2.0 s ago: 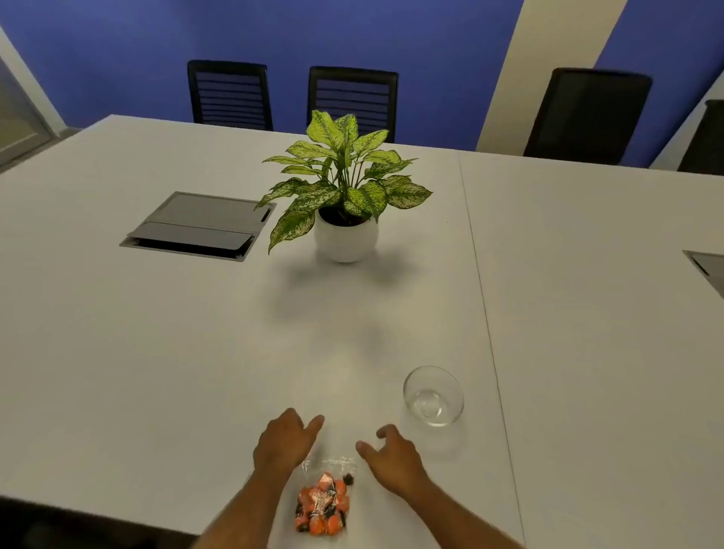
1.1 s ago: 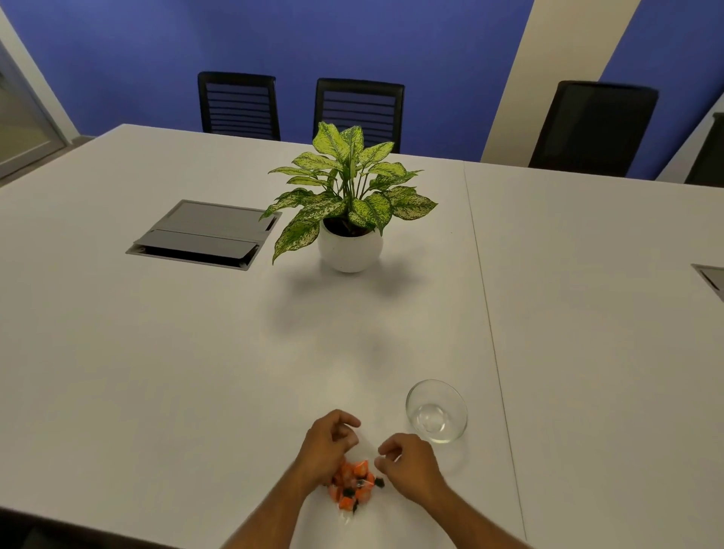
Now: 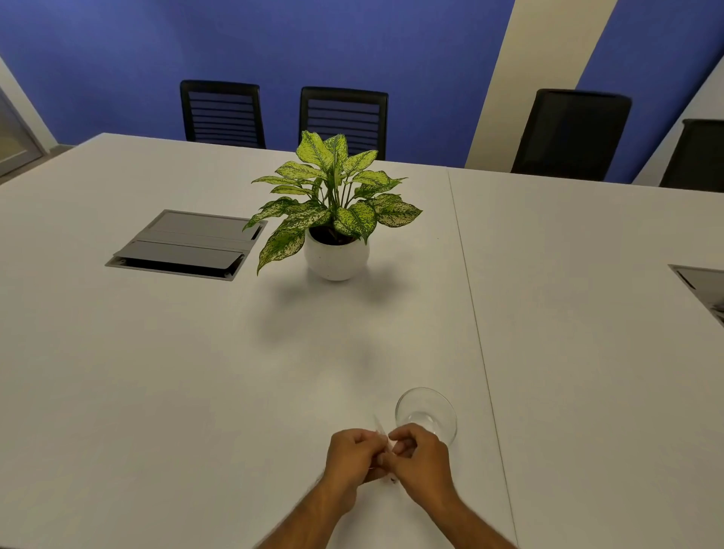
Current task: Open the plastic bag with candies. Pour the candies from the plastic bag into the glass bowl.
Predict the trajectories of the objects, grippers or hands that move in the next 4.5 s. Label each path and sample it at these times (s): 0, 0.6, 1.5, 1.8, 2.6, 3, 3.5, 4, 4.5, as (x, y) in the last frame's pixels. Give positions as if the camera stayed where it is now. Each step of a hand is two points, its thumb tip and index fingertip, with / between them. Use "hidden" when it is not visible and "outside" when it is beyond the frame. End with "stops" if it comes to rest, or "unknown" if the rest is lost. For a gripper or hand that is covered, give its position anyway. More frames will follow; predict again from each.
clear plastic bag: (386, 447) (382, 455) (383, 457) (384, 454) (373, 453) (372, 446) (384, 424) (405, 413) (440, 407)
orange and black candies: hidden hidden (382, 470) (384, 462) (373, 447) (372, 440) (380, 426) (403, 416) (448, 419)
left hand: (382, 443)/(390, 447) (386, 437)/(384, 448) (379, 441)/(383, 442) (379, 435)/(375, 440) (352, 440)/(358, 439) (404, 493)/(376, 413) (403, 434)/(388, 416) (432, 415)/(414, 393) (397, 427)/(371, 391)
right hand: (380, 462)/(386, 443) (382, 459)/(377, 451) (393, 443)/(388, 453) (399, 432)/(399, 444) (371, 454)/(382, 428) (362, 452)/(377, 411) (410, 393)/(411, 396) (410, 402)/(392, 404) (453, 392)/(457, 382)

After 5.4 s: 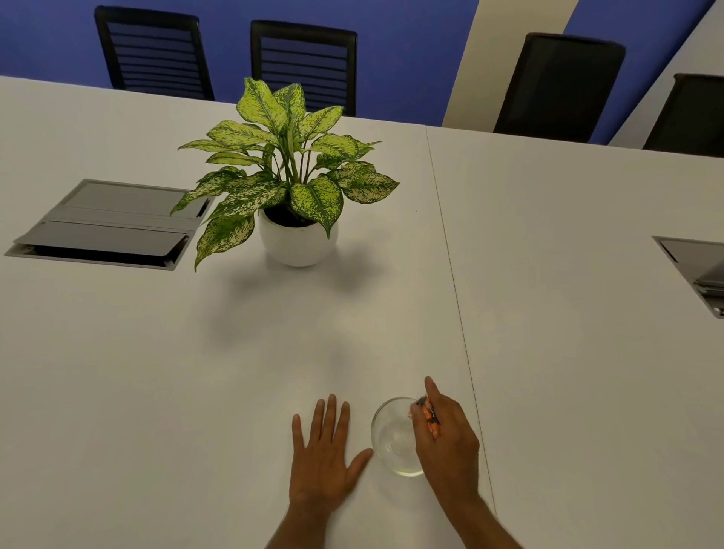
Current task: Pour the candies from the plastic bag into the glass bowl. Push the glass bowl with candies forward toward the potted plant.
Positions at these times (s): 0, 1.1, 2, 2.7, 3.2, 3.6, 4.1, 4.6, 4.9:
clear plastic bag: (419, 421) (408, 431) (420, 422) (406, 445) (387, 460) (352, 508) outside outside outside
orange and black candies: (430, 418) (396, 438) stops
left hand: (366, 450)/(341, 409) (365, 451)/(342, 412) (344, 402)/(338, 394) (368, 399)/(376, 408) (349, 400)/(353, 410) (326, 442)/(325, 457) (285, 518)/(287, 527) (283, 527)/(270, 522) (297, 490)/(284, 491)
right hand: (414, 411)/(427, 379) (416, 412)/(424, 384) (443, 398)/(468, 369) (444, 402)/(429, 408) (429, 417)/(422, 425) (394, 462)/(393, 474) (357, 535)/(365, 543) (344, 528)/(359, 537) (389, 485)/(394, 500)

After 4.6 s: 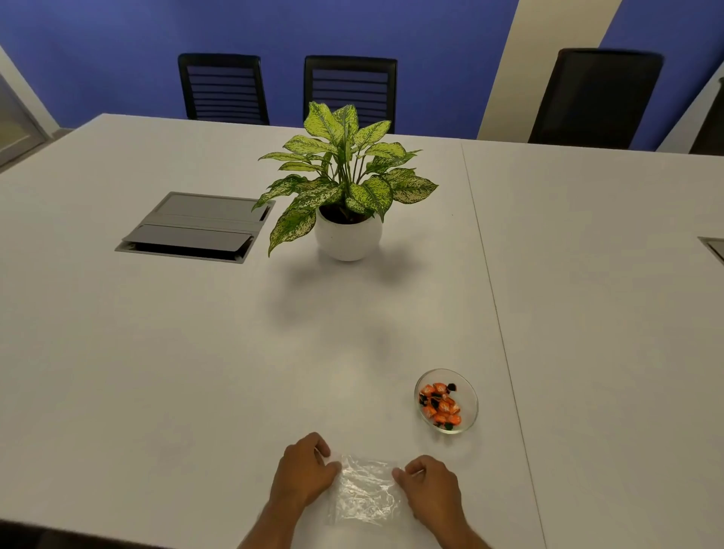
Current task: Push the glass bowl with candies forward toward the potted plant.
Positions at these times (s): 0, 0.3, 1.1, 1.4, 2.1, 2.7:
clear plastic bag: (366, 490) (365, 467) (365, 467) (365, 467) hidden hidden
orange and black candies: (440, 405) (440, 405) (445, 405) (445, 391) (454, 276) (447, 251)
glass bowl: (446, 401) (446, 401) (446, 400) (446, 387) (456, 272) (449, 247)
left hand: (340, 468)/(329, 462) (352, 436)/(341, 436) (437, 382)/(430, 380) (444, 362)/(431, 364) (447, 241)/(438, 257) (440, 216)/(441, 238)
right hand: (392, 470)/(405, 480) (432, 434)/(436, 446) (483, 381)/(471, 388) (479, 371)/(470, 373) (482, 254)/(476, 262) (470, 226)/(467, 241)

